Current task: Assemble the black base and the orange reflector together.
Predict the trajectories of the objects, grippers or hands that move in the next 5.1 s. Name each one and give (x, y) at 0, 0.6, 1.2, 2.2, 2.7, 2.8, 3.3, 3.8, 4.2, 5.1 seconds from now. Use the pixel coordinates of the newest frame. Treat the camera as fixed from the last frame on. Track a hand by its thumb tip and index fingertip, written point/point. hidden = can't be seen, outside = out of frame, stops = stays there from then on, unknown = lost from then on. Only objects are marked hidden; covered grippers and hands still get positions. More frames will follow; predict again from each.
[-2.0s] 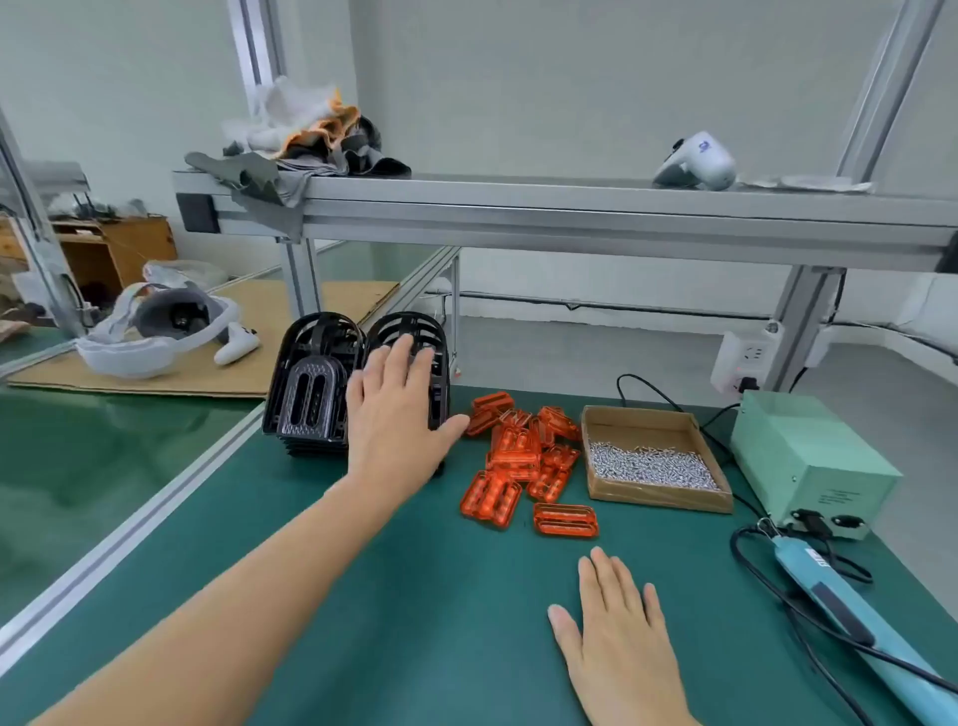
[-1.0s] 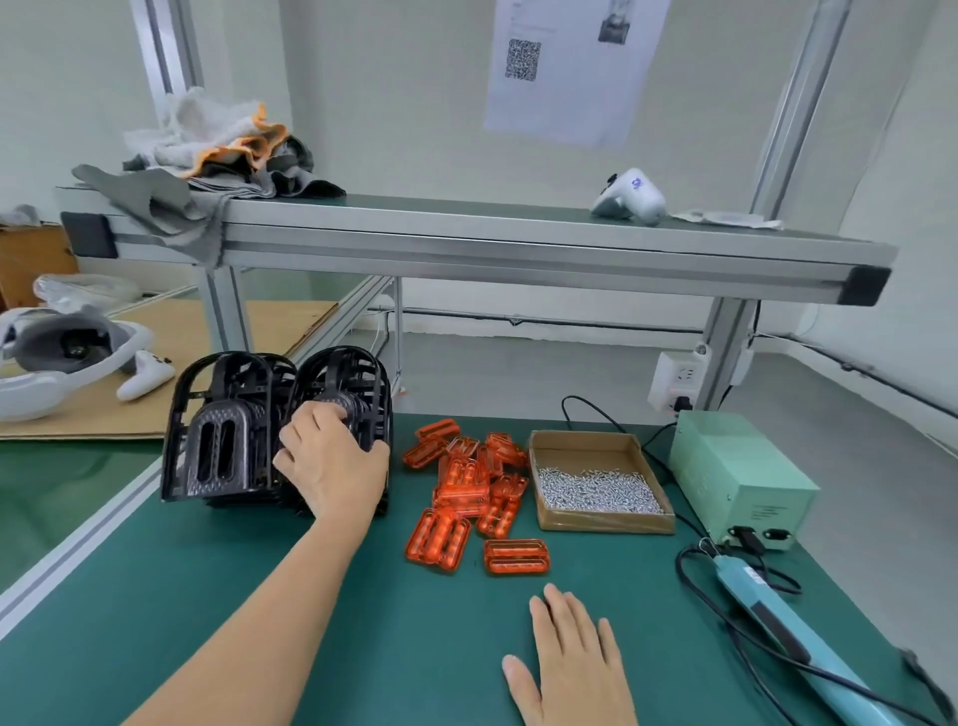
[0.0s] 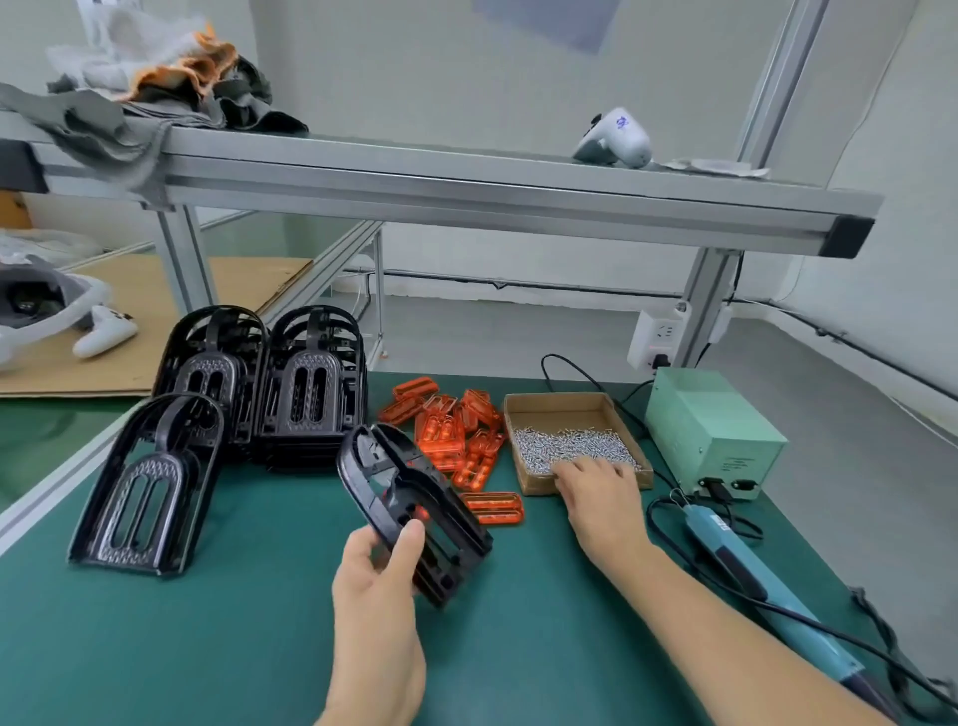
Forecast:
black plastic base: (416, 506) (422, 605) (428, 615) (402, 594) (438, 620) (446, 638) (437, 642) (431, 651) (461, 696) (433, 657)
orange reflector: (493, 509) (493, 509) (493, 509) (493, 509) (493, 509) (493, 509) (462, 536) (475, 548) (495, 644) (483, 674)
cardboard tray of screws: (575, 442) (570, 469) (565, 475) (586, 504) (571, 501) (570, 499) (579, 501) stops
teal electric screwdriver: (775, 599) (775, 599) (788, 606) (841, 689) stops
left hand: (416, 523)/(416, 525) (426, 637)/(422, 628) (407, 626)/(375, 701) (528, 521)/(549, 495) (353, 581)/(343, 607) (353, 595)/(345, 610) (323, 583)/(337, 564) (364, 578)/(371, 526) (462, 618)/(457, 532) (462, 717)/(405, 562)
right hand: (565, 474)/(550, 464) (572, 503)/(559, 512) (739, 569)/(758, 536) (642, 513)/(628, 490) (576, 519)/(578, 529) (582, 511)/(582, 524) (460, 523)/(455, 487) (487, 560)/(495, 500) (502, 634)/(511, 547) (491, 655)/(486, 602)

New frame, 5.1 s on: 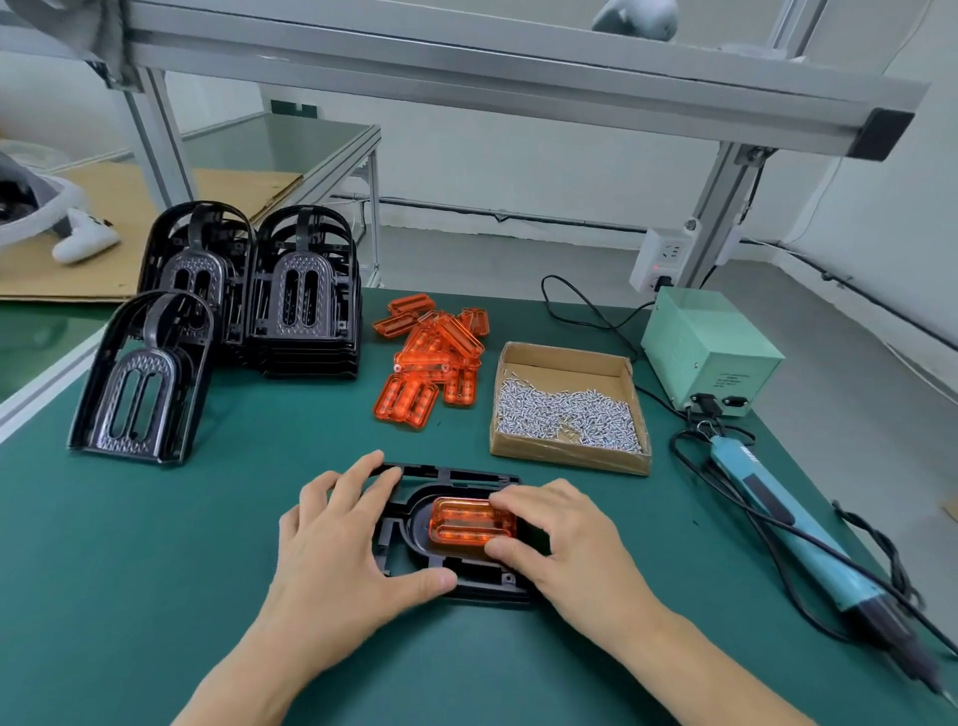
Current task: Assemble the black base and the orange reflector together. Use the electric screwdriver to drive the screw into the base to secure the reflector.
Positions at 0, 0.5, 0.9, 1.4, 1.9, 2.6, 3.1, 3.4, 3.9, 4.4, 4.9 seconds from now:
black plastic base: (425, 533) (435, 531) (428, 531) (455, 557) (454, 525) (423, 512) (423, 512) (423, 512) (423, 512) (442, 519) (502, 506)
orange reflector: (472, 524) (484, 521) (476, 525) (469, 528) (472, 519) (520, 512) stops
teal electric screwdriver: (808, 542) (808, 542) (808, 542) (808, 542) (808, 542) (845, 512) outside outside (774, 303) outside (925, 230)
left hand: (452, 579)/(399, 455) (460, 580)/(403, 455) (456, 577)/(404, 457) (464, 527)/(468, 507) (464, 509)/(469, 487) (559, 435)/(548, 431) (734, 474)/(715, 435) (739, 475)/(714, 469) (629, 418)/(631, 384) (453, 449)/(442, 433) (511, 434)/(513, 442)
right hand: (481, 534)/(478, 491) (481, 529)/(480, 489) (474, 533)/(471, 489) (479, 535)/(476, 507) (782, 466)/(762, 449) (752, 512)/(770, 504) (748, 342)/(754, 322) (717, 351)/(668, 341) (651, 356)/(667, 355) (750, 330)/(777, 321) (726, 334)/(755, 334)

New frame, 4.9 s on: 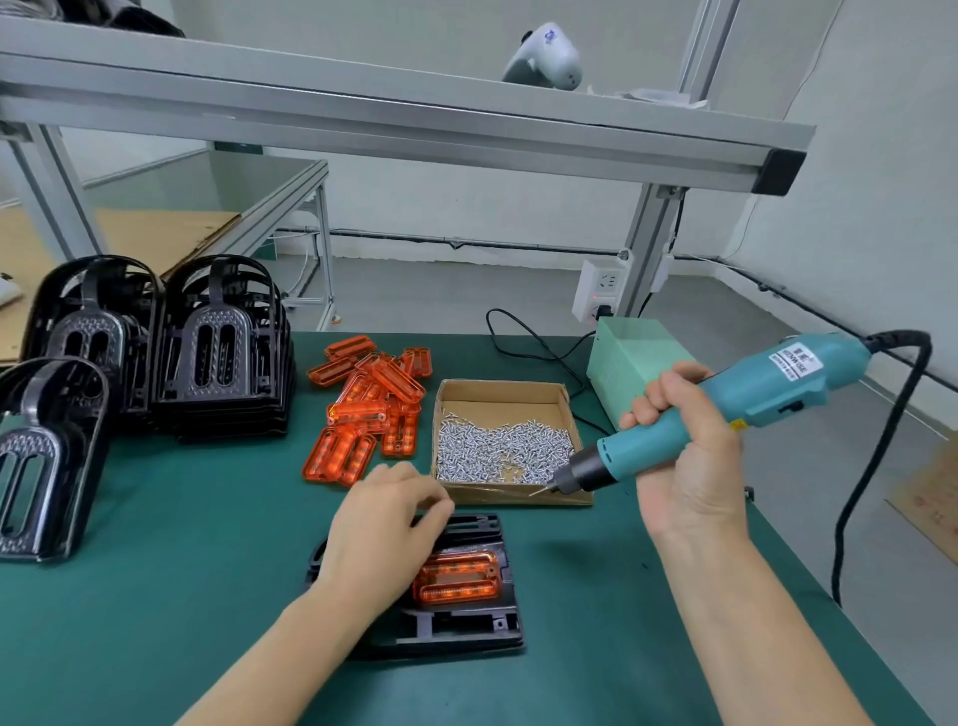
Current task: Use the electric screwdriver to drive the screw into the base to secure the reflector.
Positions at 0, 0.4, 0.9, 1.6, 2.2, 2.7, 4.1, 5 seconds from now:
black plastic base: (416, 599) (390, 633) (390, 633) (390, 633) (390, 633) (390, 633) (401, 590) (406, 588)
teal electric screwdriver: (718, 410) (682, 410) (668, 443) (578, 496) (600, 527) (645, 510) (487, 445) (505, 460)
small silver screw: hidden hidden hidden (426, 529) (441, 536) (460, 545) (477, 580) (478, 584)
left hand: (447, 491)/(451, 498) (471, 457)/(476, 459) (477, 437)/(484, 443) (418, 552)/(431, 527) (436, 557)/(449, 536) (455, 556)/(445, 495) (477, 638)/(496, 571) (483, 633)/(498, 558)
right hand: (651, 377)/(678, 377) (619, 382)/(645, 369) (611, 394)/(637, 380) (631, 386)/(648, 379) (637, 399)/(659, 384) (649, 407)/(669, 386) (470, 442)/(462, 414) (485, 450)/(494, 444)

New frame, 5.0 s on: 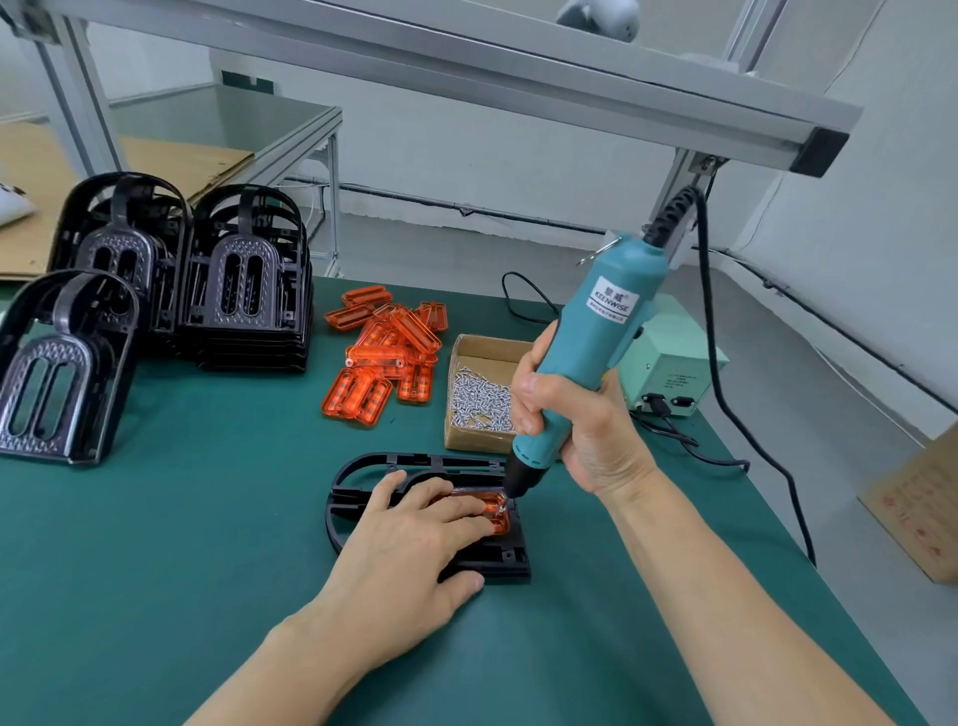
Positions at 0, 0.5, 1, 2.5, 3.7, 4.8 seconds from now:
teal electric screwdriver: (581, 359) (578, 360) (576, 366) (737, 358) (735, 328) (592, 342)
small silver screw: hidden hidden hidden hidden (457, 428) (531, 477)
left hand: (493, 561)/(509, 498) (494, 559)/(510, 500) (493, 560)/(508, 504) (486, 402)/(480, 413) (456, 440)/(464, 436) (538, 483)/(536, 497)
right hand: (517, 387)/(528, 380) (515, 379)/(535, 391) (501, 395)/(520, 392) (648, 348)/(679, 337) (681, 290)/(705, 277) (682, 273)/(558, 289)

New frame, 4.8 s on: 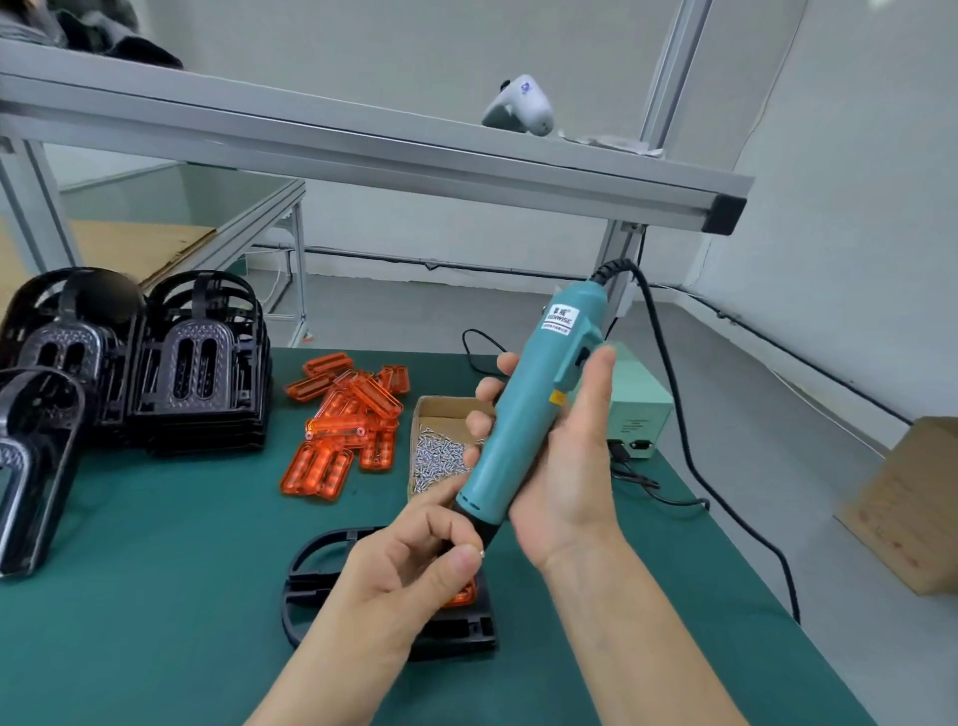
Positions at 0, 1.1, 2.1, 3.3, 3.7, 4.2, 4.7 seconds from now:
teal electric screwdriver: (528, 412) (654, 412) (641, 419) (699, 502) (695, 518) (698, 523) (691, 509)
small silver screw: (481, 551) (414, 517) (388, 502) (443, 659) hidden hidden hidden
left hand: (488, 557)/(486, 571) (405, 521)/(422, 518) (374, 483)/(390, 487) (422, 660)/(430, 664) (451, 694)/(418, 698) (371, 679)/(422, 671) (374, 718)/(410, 690)
right hand: (602, 343)/(495, 361) (637, 363)/(648, 378) (623, 374)/(629, 393) (671, 466)/(683, 473) (659, 481)/(676, 488) (661, 482)/(678, 490) (657, 470)/(671, 476)

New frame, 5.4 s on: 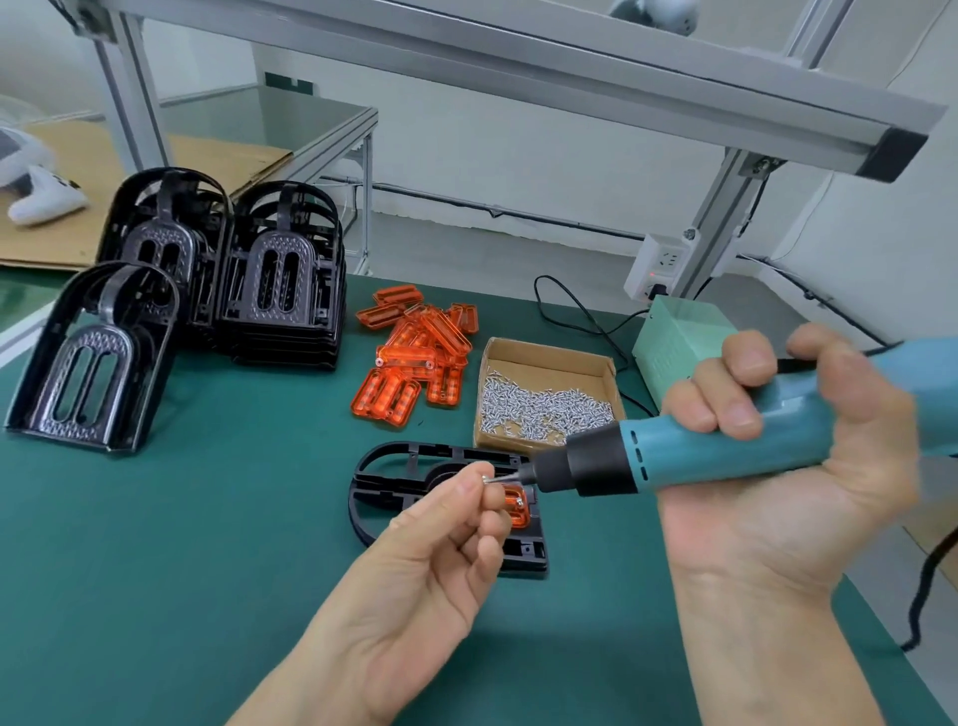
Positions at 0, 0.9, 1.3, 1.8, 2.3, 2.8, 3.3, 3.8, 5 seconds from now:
black plastic base: (437, 491) (437, 491) (437, 491) (437, 491) (437, 491) (437, 491) (437, 491) (451, 509) (448, 510)
teal electric screwdriver: (786, 424) (795, 432) (795, 435) (792, 427) (767, 420) (769, 409) (726, 362) (596, 360) (516, 337)
small silver screw: (486, 479) (495, 488) (501, 494) (492, 480) (488, 479) (489, 474) (483, 464) (451, 486) (441, 490)
left hand: (485, 483)/(501, 474) (492, 501)/(508, 484) (499, 496)/(509, 488) (491, 481)/(503, 480) (486, 477)/(497, 474) (488, 481)/(508, 478) (416, 471)/(370, 407) (444, 555)/(398, 438) (437, 544)/(396, 448)
right hand: (814, 356)/(807, 367) (809, 371)/(801, 373) (788, 392)/(788, 373) (789, 381)/(783, 372) (743, 369)/(730, 366) (731, 374)/(732, 362) (666, 341)/(671, 328) (535, 355)/(540, 343) (446, 366)/(453, 356)

